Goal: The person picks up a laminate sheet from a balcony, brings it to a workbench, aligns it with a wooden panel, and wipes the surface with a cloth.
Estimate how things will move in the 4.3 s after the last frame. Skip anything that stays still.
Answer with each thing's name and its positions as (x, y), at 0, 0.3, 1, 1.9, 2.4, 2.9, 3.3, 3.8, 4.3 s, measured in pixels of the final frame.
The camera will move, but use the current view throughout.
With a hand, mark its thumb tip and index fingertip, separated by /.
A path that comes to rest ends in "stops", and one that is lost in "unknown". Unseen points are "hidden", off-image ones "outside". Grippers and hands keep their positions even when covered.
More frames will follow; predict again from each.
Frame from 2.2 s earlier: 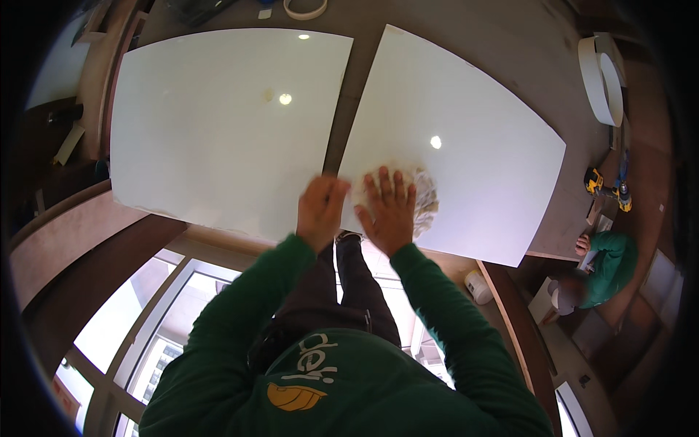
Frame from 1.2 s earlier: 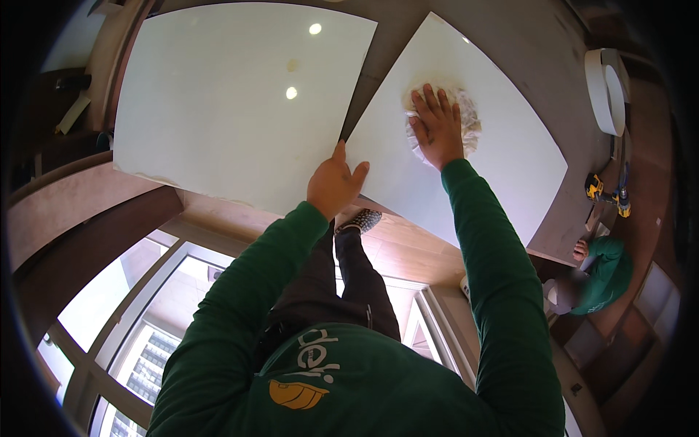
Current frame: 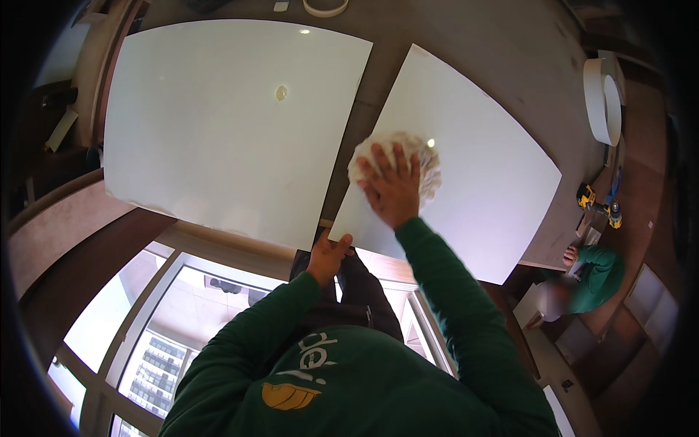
crumpled white cloth: (396, 167) (443, 75) (441, 74) (514, 141) (531, 188) (459, 195) (540, 176) (549, 183) (437, 203)
glossy white laminated panel: (453, 169) (449, 174) (444, 179) (442, 178) (430, 171) (446, 176) stops
left hand: (351, 235)/(346, 232) (356, 234)/(353, 230) (352, 238)/(347, 234) (347, 235)/(342, 233) (342, 247)/(338, 250) (464, 138)/(472, 116) unknown
right hand: (362, 181)/(361, 159) (413, 67)/(422, 47) (414, 66)/(420, 46) (492, 119)/(512, 112) (515, 171)/(533, 165) (424, 190)/(446, 171) (528, 154)/(545, 153) (549, 159)/(561, 165) (413, 172)/(442, 169)

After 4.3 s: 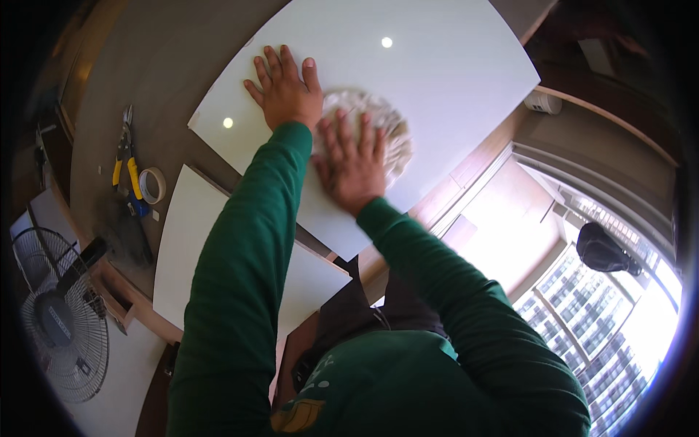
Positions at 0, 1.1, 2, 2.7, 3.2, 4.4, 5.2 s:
crumpled white cloth: (366, 137) (450, 114) (528, 67) (478, 71) outside (488, 25) outside
left hand: (308, 61)/(280, 45) (303, 65)/(271, 51) (306, 71)/(275, 55) (316, 77)/(282, 59) (328, 81)/(291, 61) (306, 82)/(272, 64) (313, 78)/(281, 60)
right hand: (315, 156)/(326, 118) (418, 104)/(443, 87) (503, 38)/(517, 44) (455, 68)/(465, 57) outside (455, 8)/(465, 5) outside

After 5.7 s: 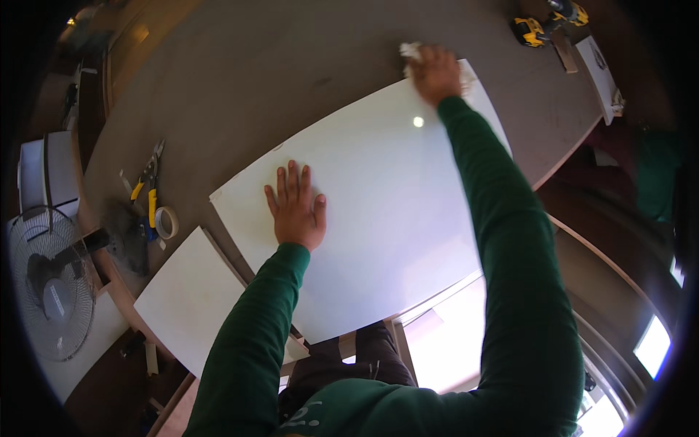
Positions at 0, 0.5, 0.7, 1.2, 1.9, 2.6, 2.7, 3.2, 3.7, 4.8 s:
crumpled white cloth: (437, 71) (421, 126) (477, 73) (485, 226) (520, 213) (366, 295) (346, 303) (329, 316) (408, 157) (276, 236)
right hand: (408, 60)/(418, 51) (389, 138)/(394, 109) (448, 58)/(460, 43) (457, 225)/(475, 201) (506, 213)/(526, 207) (351, 312)/(347, 302) (334, 323)/(329, 315) (319, 333)/(315, 325) (381, 151)/(404, 144) (270, 242)/(267, 235)

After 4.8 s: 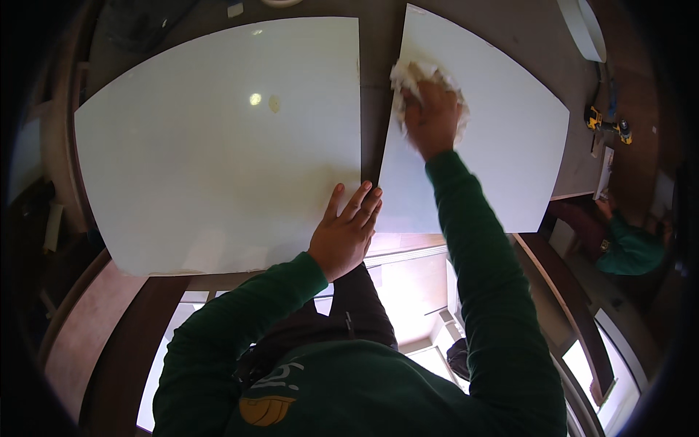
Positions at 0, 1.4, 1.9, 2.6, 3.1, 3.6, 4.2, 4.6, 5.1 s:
crumpled white cloth: (428, 96) (416, 159) (409, 219) (534, 198) (526, 99) (432, 191) (543, 204) (518, 205) (525, 188)
left hand: (371, 232)/(379, 204) (373, 235)/(376, 203) (440, 116)/(446, 54) (421, 113)/(436, 54) (423, 120)/(435, 58) (472, 116)/(470, 74) (459, 121)/(467, 79) unknown
right hand: (411, 97)/(413, 89) (392, 160)/(397, 148) (388, 224)/(393, 217) (529, 187)/(534, 187) (508, 82)/(514, 79) (416, 189)/(423, 180) (542, 195)/(543, 199) (507, 197)/(515, 195) (515, 176)/(522, 176)

